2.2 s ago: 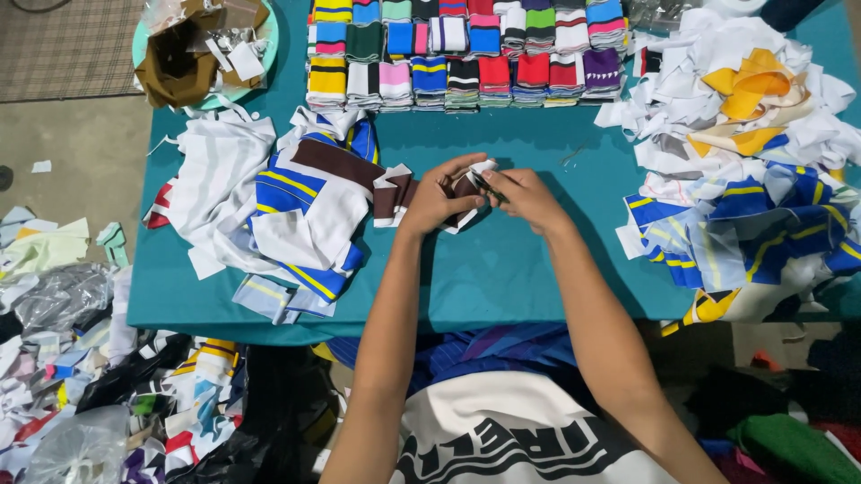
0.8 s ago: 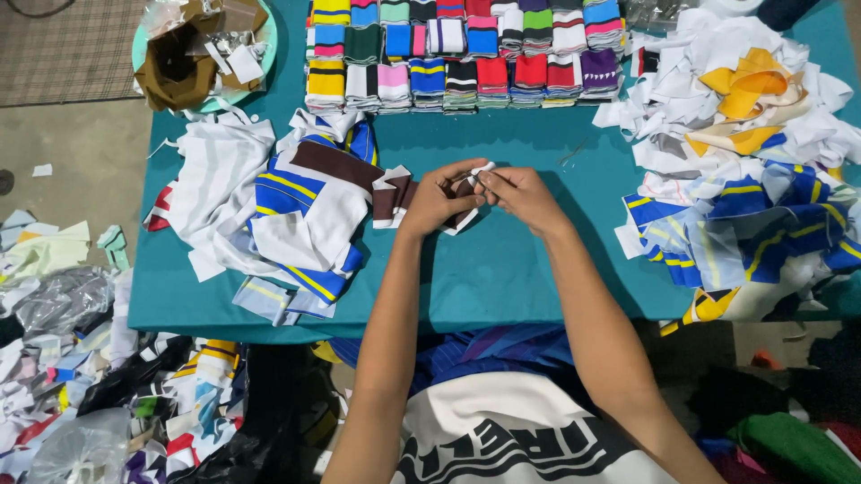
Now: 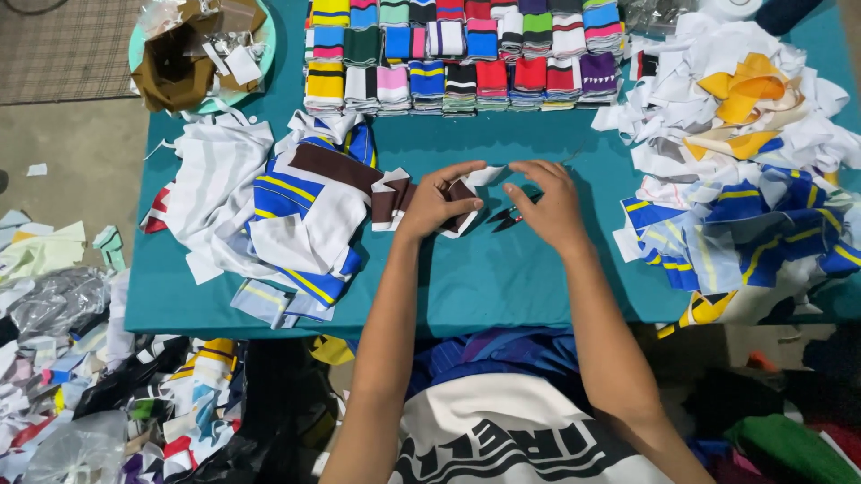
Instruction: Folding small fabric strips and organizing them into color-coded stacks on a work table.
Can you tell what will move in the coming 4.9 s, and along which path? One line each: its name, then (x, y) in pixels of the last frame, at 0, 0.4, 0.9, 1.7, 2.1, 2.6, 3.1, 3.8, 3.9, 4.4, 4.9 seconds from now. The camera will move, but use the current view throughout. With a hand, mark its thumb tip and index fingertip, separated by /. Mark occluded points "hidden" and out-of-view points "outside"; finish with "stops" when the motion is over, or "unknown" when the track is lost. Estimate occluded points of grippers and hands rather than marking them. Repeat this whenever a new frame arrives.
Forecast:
brown fabric strip with white edge: (396, 200) (393, 201) (405, 202) (468, 208) (495, 171) (518, 219) (477, 181) (458, 214) (459, 215) (466, 184) (472, 215)
small white fabric scrap: (486, 175) (512, 178) hidden hidden hidden hidden hidden hidden hidden hidden hidden
left hand: (482, 204)/(483, 158) (485, 203)/(482, 156) (496, 188)/(494, 143) (488, 186)/(493, 194) (505, 173)/(495, 110) (508, 259)/(535, 236) (464, 163)/(445, 121) (415, 149)/(387, 112) (409, 150)/(390, 112) (481, 211)/(479, 200) (488, 197)/(485, 209)
right hand: (509, 183)/(510, 164) (531, 180)/(527, 169) (493, 199)/(496, 168) (576, 137)/(566, 149) (500, 206)/(491, 204) (533, 143)/(547, 147) (497, 205)/(487, 204) (513, 285)/(503, 285) (514, 277)/(500, 273) (494, 199)/(486, 197) (501, 187)/(495, 199)

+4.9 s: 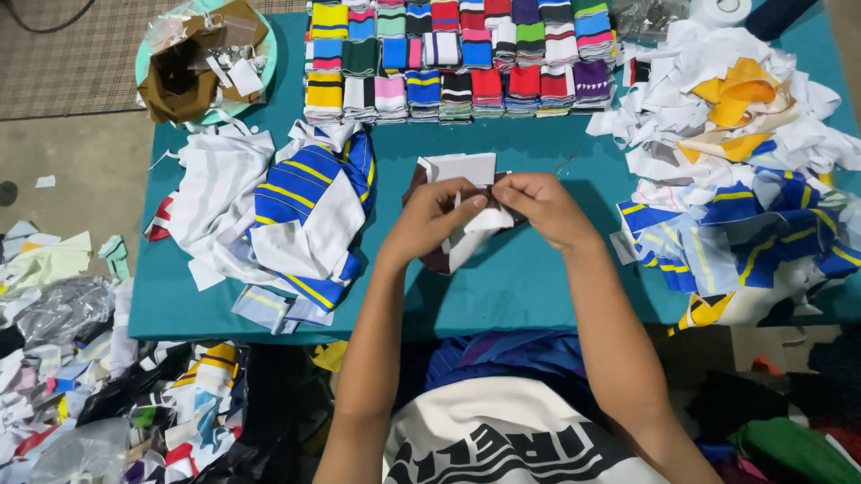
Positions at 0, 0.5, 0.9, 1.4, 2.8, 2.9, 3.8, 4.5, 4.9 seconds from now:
red and green thread snips: (520, 211) (520, 211) (520, 211) (574, 178) (608, 164) stops
left hand: (483, 199)/(481, 211) (475, 166)/(471, 185) (472, 168)/(470, 184) (472, 168)/(472, 181) (468, 165)/(474, 170) (468, 166)/(473, 171) (477, 171)/(485, 168) (473, 170)/(479, 170) (471, 172)/(476, 171)
right hand: (496, 190)/(491, 202) (495, 160)/(488, 168) (544, 157)/(531, 158) (576, 185)/(560, 173) (492, 174)/(487, 173) (493, 174)/(488, 174) (490, 180)/(488, 177) (484, 182)/(481, 182) (482, 184)/(481, 186)

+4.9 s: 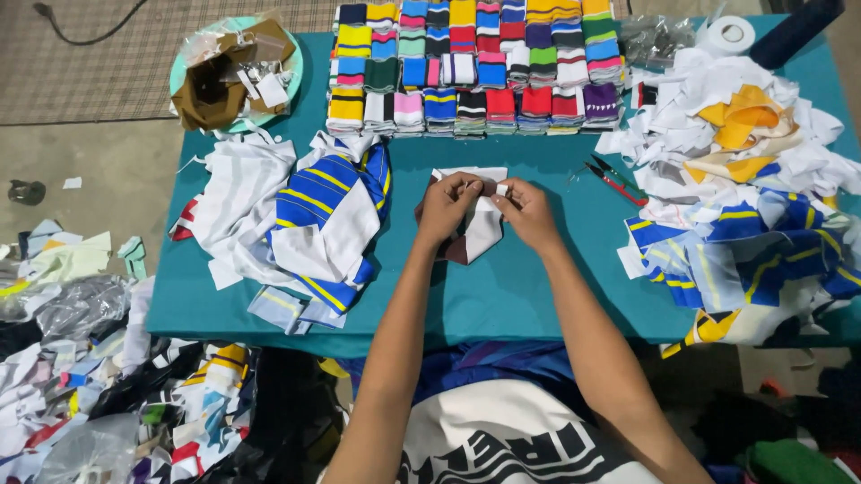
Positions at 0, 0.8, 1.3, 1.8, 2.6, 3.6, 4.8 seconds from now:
left hand: (483, 182)/(488, 181) (473, 174)/(479, 173) (473, 176)/(478, 178) (470, 173)/(474, 174) (469, 173)/(474, 172) (476, 181)/(476, 176) (464, 195)/(484, 186)

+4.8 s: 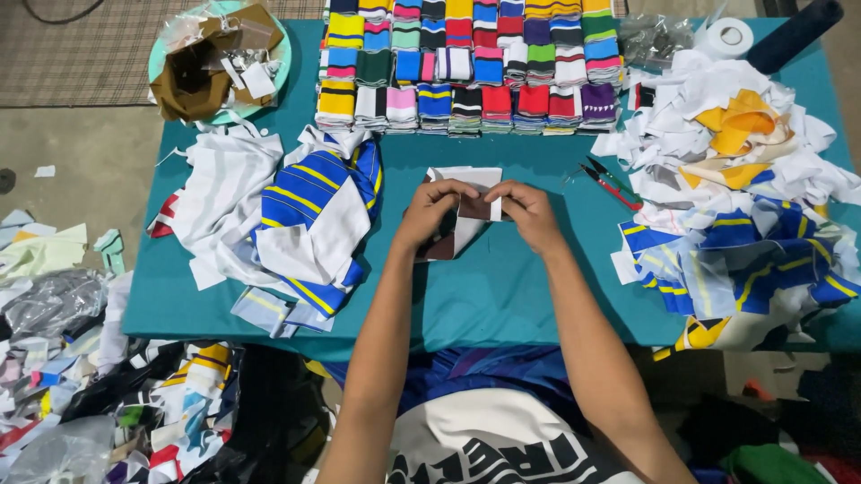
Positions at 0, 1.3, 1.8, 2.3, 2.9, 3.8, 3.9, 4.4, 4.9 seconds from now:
brown fabric strip with white edge: (467, 215) (480, 205) (482, 199) (503, 215) (479, 239) stops
left hand: (458, 198)/(479, 189) (494, 193)/(493, 187) (502, 214)/(496, 205) (437, 249)/(430, 241) (496, 189)/(494, 187) (478, 196)/(490, 189) (483, 201)/(489, 191) (483, 203)/(482, 186) (484, 190)/(485, 183)
right hand: (502, 198)/(487, 197) (502, 181)/(496, 180) (500, 176)/(502, 174) (586, 136)/(589, 133) (497, 183)/(495, 182) (513, 198)/(498, 191) (515, 198)/(497, 189) (504, 188)/(495, 178) (491, 190)/(488, 195)

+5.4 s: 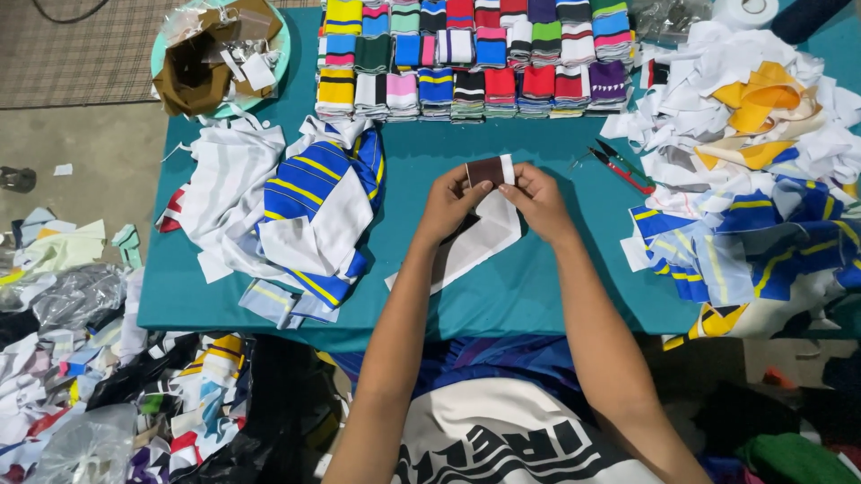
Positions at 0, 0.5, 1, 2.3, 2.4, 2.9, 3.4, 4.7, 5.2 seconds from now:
brown fabric strip with white edge: (484, 229) (484, 233) (482, 230) (470, 227) (468, 230) (471, 221) (500, 217) (482, 228) (478, 235)
left hand: (490, 184)/(490, 171) (473, 189)/(490, 183) (491, 192)/(487, 168) (472, 189)/(486, 182) (467, 183)/(488, 180) (489, 181)/(483, 149) (477, 259)/(478, 226) (482, 186)/(480, 177) (471, 186)/(482, 177)
right hand: (498, 182)/(496, 184) (515, 184)/(506, 181) (500, 180)/(493, 172) (505, 189)/(499, 189) (508, 191)/(496, 188) (497, 184)/(499, 176) (532, 154)/(538, 145) (489, 180)/(491, 182) (505, 184)/(497, 180)

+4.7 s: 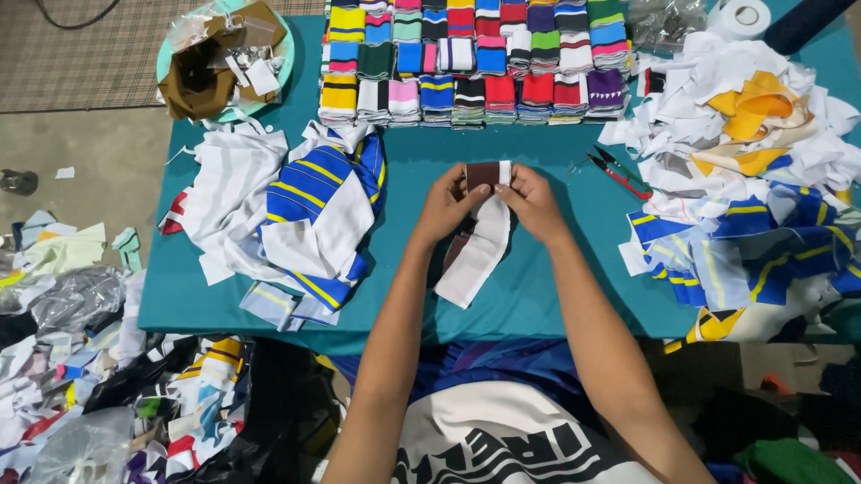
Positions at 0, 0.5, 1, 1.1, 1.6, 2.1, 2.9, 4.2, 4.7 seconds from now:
left hand: (484, 190)/(482, 181) (473, 190)/(484, 181) (484, 188)/(483, 171) (482, 185)/(480, 162) (483, 181)/(485, 177) (482, 186)/(483, 183) (465, 179)/(486, 179) (487, 189)/(485, 186) (479, 191)/(484, 183)

